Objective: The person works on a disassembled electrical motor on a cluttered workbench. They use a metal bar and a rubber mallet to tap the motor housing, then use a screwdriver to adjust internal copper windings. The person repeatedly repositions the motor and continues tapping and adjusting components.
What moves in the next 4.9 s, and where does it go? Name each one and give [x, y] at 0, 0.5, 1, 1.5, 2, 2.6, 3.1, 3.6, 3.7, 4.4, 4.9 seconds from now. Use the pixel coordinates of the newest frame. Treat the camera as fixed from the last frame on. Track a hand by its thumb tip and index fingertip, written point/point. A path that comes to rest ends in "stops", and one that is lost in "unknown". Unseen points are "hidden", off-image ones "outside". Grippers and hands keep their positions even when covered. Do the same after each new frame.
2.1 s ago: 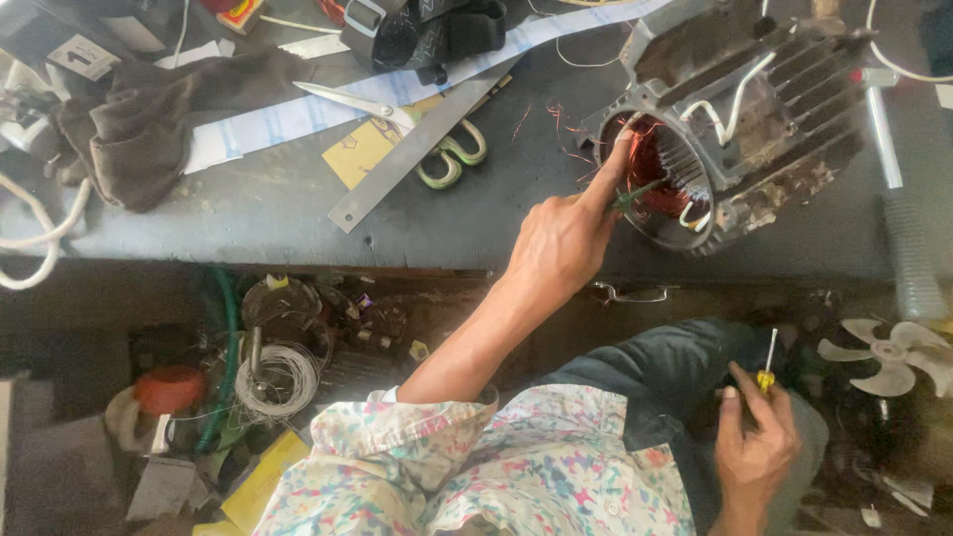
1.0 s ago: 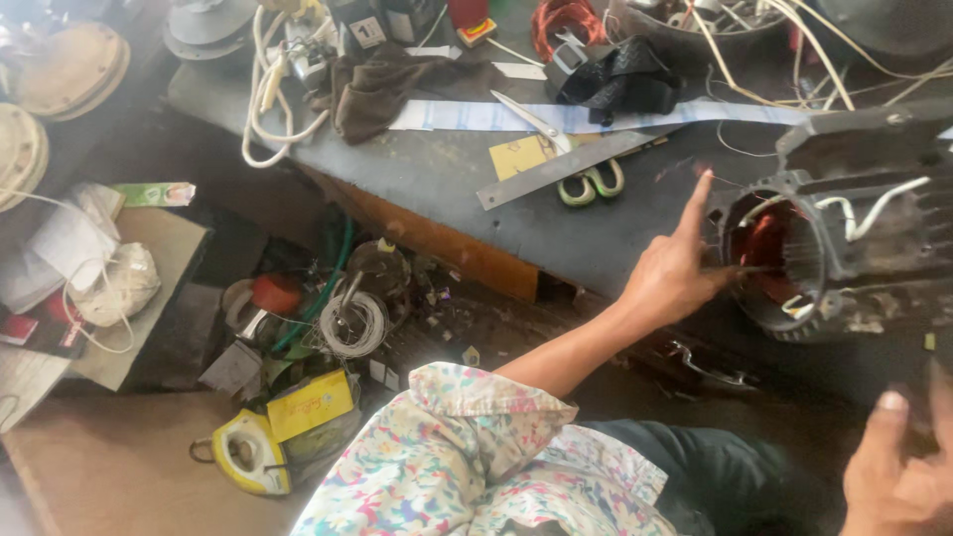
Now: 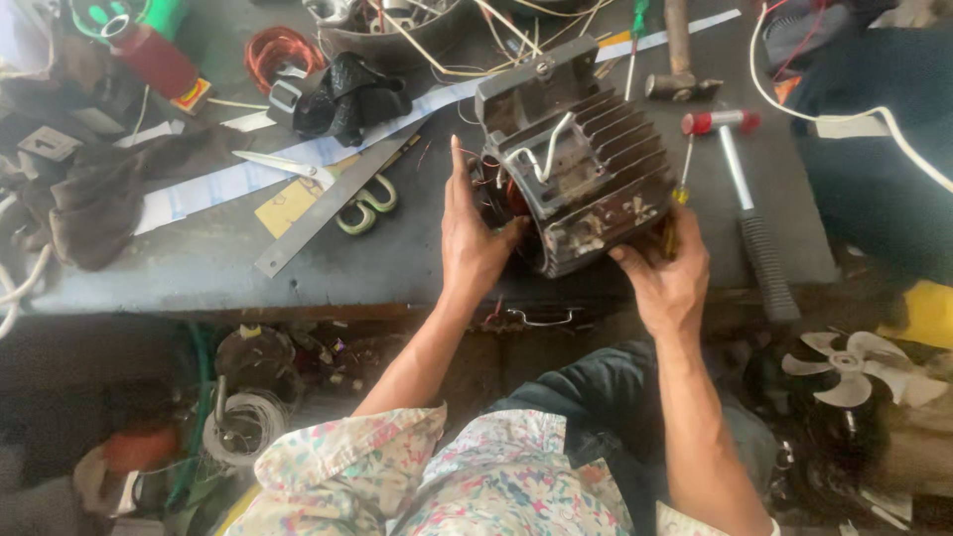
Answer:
grey finned electric motor housing: [573, 167] [495, 190] [487, 190] [489, 189] [482, 187] [468, 199] [469, 200] [477, 208] [494, 214] [515, 202] [507, 195]
yellow-handled screwdriver: [681, 195] [589, 291] [634, 302] [627, 291] [611, 271] [622, 274] [631, 276] [607, 264] [611, 275] [604, 277] [605, 281]
left hand: [521, 226]/[446, 139] [446, 192]/[456, 110] [431, 166]/[446, 135] [432, 160]/[449, 142] [438, 148]/[453, 140] [433, 145]/[446, 148] [433, 134]/[444, 147] [448, 141]/[459, 151] [459, 153]/[470, 159] [486, 169]/[497, 164] [484, 185]/[501, 163]
right hand: [609, 247]/[650, 193] [499, 347]/[562, 279] [621, 323]/[629, 286] [611, 310]/[613, 279] [601, 292]/[599, 268] [598, 296]/[598, 263] [606, 298]/[594, 263] [598, 299]/[603, 274] [597, 303]/[614, 288] [584, 285]/[615, 283] [596, 286]/[617, 274]

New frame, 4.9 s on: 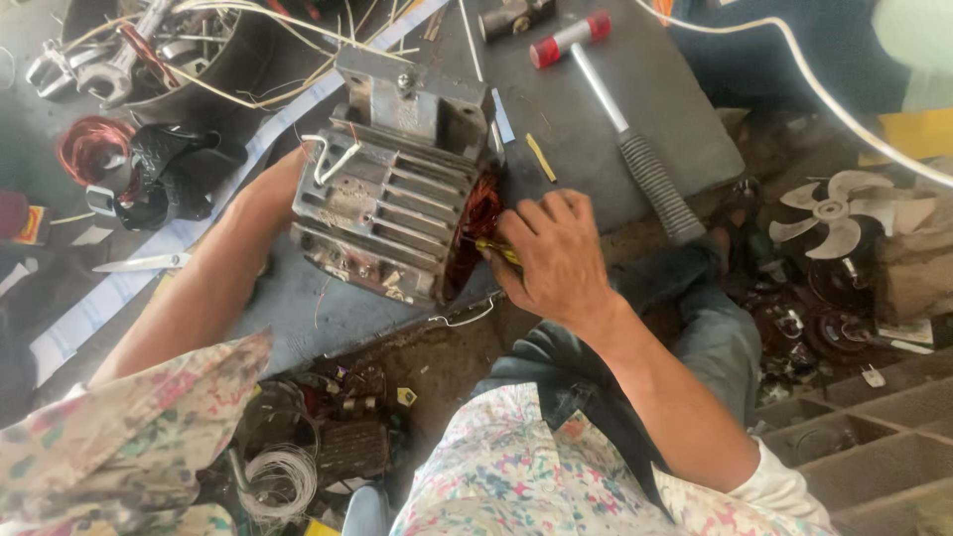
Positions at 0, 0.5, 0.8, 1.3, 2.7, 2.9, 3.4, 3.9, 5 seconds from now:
grey finned electric motor housing: [393, 186] [398, 187] [378, 182] [383, 196] [410, 193] [402, 182] [395, 199] [369, 202] [384, 206]
yellow-handled screwdriver: [491, 247] [498, 238] [507, 234] hidden [498, 250] [512, 256] [531, 178] [478, 176] [478, 176]
left hand: [361, 189]/[375, 155] [352, 171]/[366, 153] [356, 161]/[369, 152] [357, 175]/[369, 170] [364, 208]/[375, 165] [315, 195]/[339, 140] [300, 199]/[305, 171] [513, 368]/[502, 331] [520, 302]/[511, 295]
right hand: [495, 251]/[508, 231] [523, 240]/[518, 222] [487, 256]/[497, 238] [503, 256]/[513, 235] [502, 264]/[509, 249] [524, 268]/[533, 251] [547, 186]/[549, 162] [490, 227]/[467, 220] [477, 229]/[475, 223]

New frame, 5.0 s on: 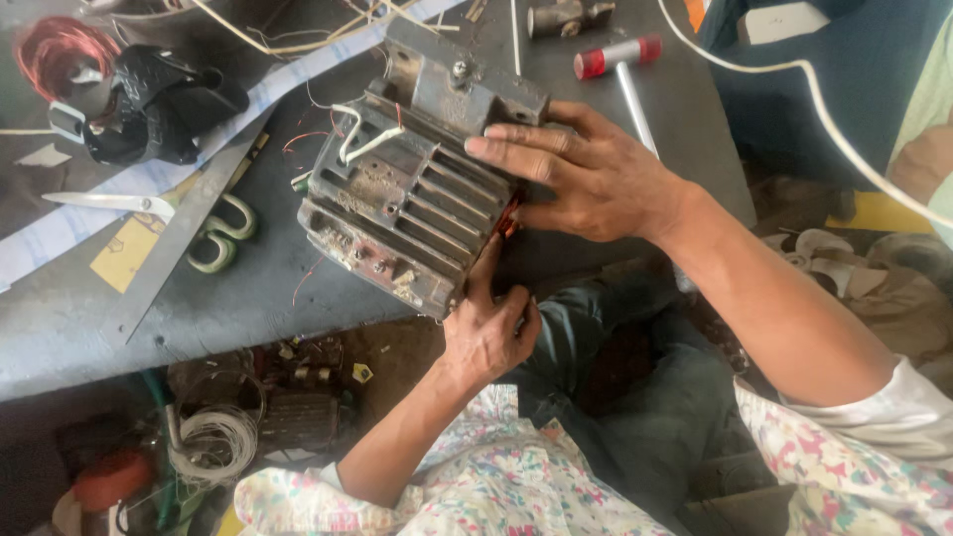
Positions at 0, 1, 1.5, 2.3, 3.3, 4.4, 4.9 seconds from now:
grey finned electric motor housing: [421, 176] [433, 164] [431, 169] [438, 159] [450, 159] [451, 157] [456, 154]
right hand: [514, 218]/[512, 212] [521, 219]/[562, 132] [522, 205]/[528, 167] [526, 209]/[539, 200] [536, 219]/[551, 214] [528, 217]/[549, 204] [621, 205]/[629, 189]

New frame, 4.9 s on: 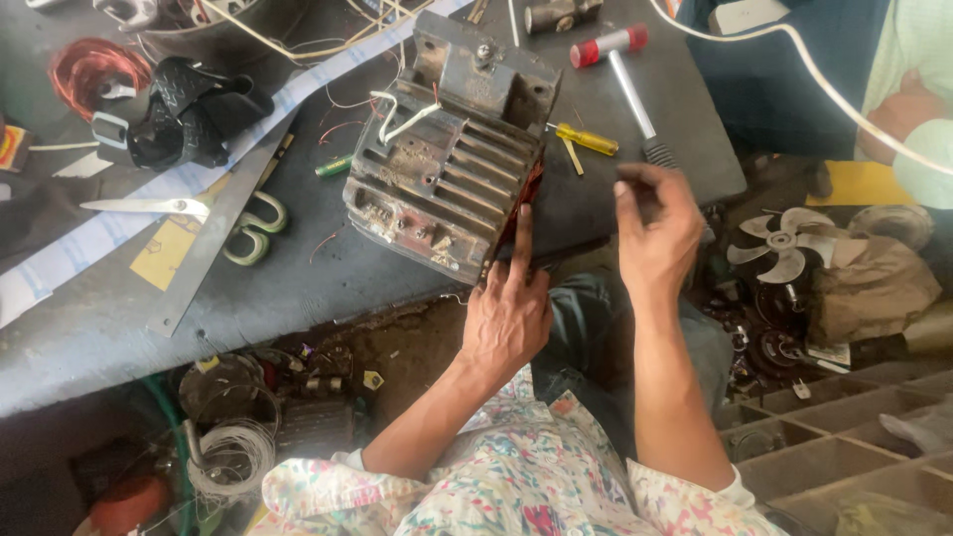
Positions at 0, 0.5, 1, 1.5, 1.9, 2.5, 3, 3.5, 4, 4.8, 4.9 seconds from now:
grey finned electric motor housing: [451, 153] [448, 154] [451, 156] [455, 153] [455, 155] [452, 159] [461, 164] [448, 168] [483, 148] [535, 135] [527, 135]
left hand: [541, 297]/[532, 281] [541, 304]/[531, 284] [535, 338]/[551, 290] [495, 256]/[478, 191] [493, 254]/[480, 187] [486, 261]/[474, 188] [505, 280]/[442, 198] [472, 283]/[287, 197] [521, 336]/[425, 251] [477, 181]/[459, 136] [479, 177]/[461, 123]
right hand: [610, 190]/[617, 174] [544, 187]/[551, 181] [535, 191]/[547, 187] [532, 195]/[538, 191] [532, 196]/[544, 186] [554, 213]/[558, 197] [564, 230]/[565, 213] [473, 294]/[534, 205] [580, 156]/[568, 96] [500, 278]/[582, 188] [498, 241]/[580, 183]

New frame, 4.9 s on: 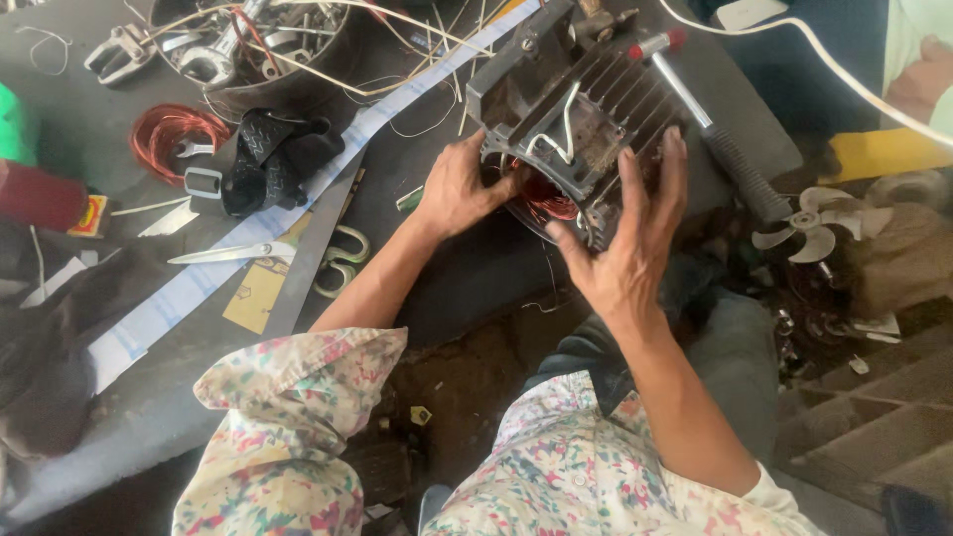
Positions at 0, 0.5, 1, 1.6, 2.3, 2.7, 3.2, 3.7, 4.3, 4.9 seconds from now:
grey finned electric motor housing: [569, 127] [580, 122] [583, 117] [587, 119] [577, 111] [583, 107] [568, 119] [561, 118] [565, 124] [554, 135]
red-headed mallet with black grip: [707, 127] [707, 127] [707, 127] [707, 127] [707, 127] [707, 127] [707, 127] [746, 167] [682, 332] [698, 309]
left hand: [523, 174]/[501, 125] [530, 193]/[515, 143] [532, 188]/[510, 152] [531, 187]/[522, 161] [531, 180]/[519, 138] [526, 185]/[526, 143] [525, 191]/[518, 160] [520, 189]/[514, 155] [525, 195]/[514, 171] [523, 200]/[509, 191]
right hand: [553, 228]/[633, 160] [605, 229]/[655, 173] [547, 215]/[552, 186] [540, 204]/[548, 189] [541, 229]/[550, 188] [535, 228]/[551, 182] [709, 183]/[724, 155] [741, 197]/[760, 161] [658, 353]/[694, 309] [734, 328]/[685, 284]

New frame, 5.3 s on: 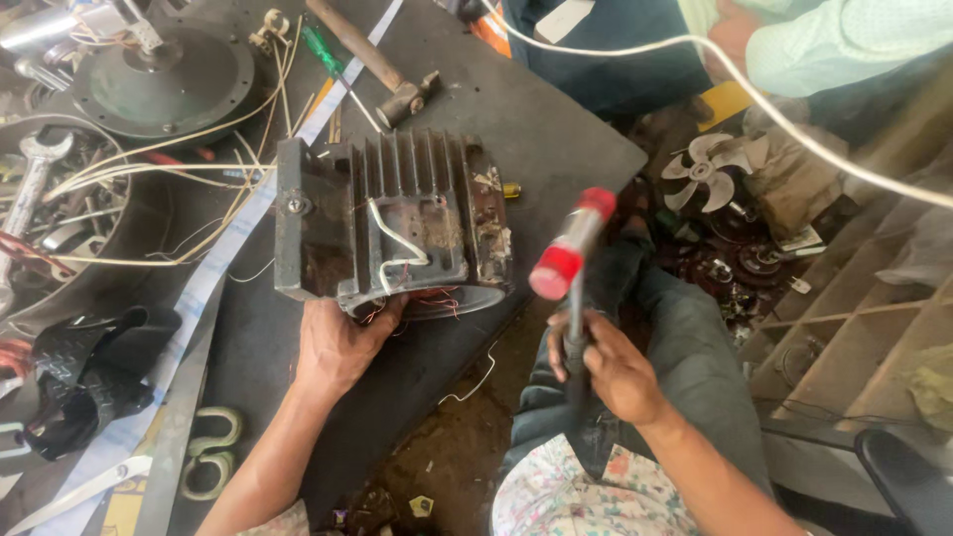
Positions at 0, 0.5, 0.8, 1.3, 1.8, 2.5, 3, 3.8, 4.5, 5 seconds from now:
grey finned electric motor housing: [395, 223] [395, 214] [399, 208] [391, 207] [415, 211] [401, 223] [403, 217] [401, 218] [402, 221] [407, 225]
red-headed mallet with black grip: [575, 335] [538, 372] [518, 344] [513, 350] [556, 366] [513, 376] [507, 380] [516, 365] [537, 346] [529, 337]
left hand: [399, 300]/[389, 279] [396, 296]/[386, 278] [394, 297]/[379, 280] [390, 297]/[374, 269] [419, 308]/[360, 259] [450, 305]/[385, 281] [452, 300]/[376, 275] [447, 299]/[371, 273] [442, 301]/[383, 279] [443, 302]/[387, 281]
right hand: [589, 358]/[555, 323] [543, 388]/[530, 352] [520, 364]/[499, 328] [514, 378]/[501, 337] [552, 392]/[558, 343] [521, 397]/[521, 336] [520, 399]/[515, 337] [538, 376]/[539, 317] [547, 372]/[534, 318] [537, 366]/[524, 316]

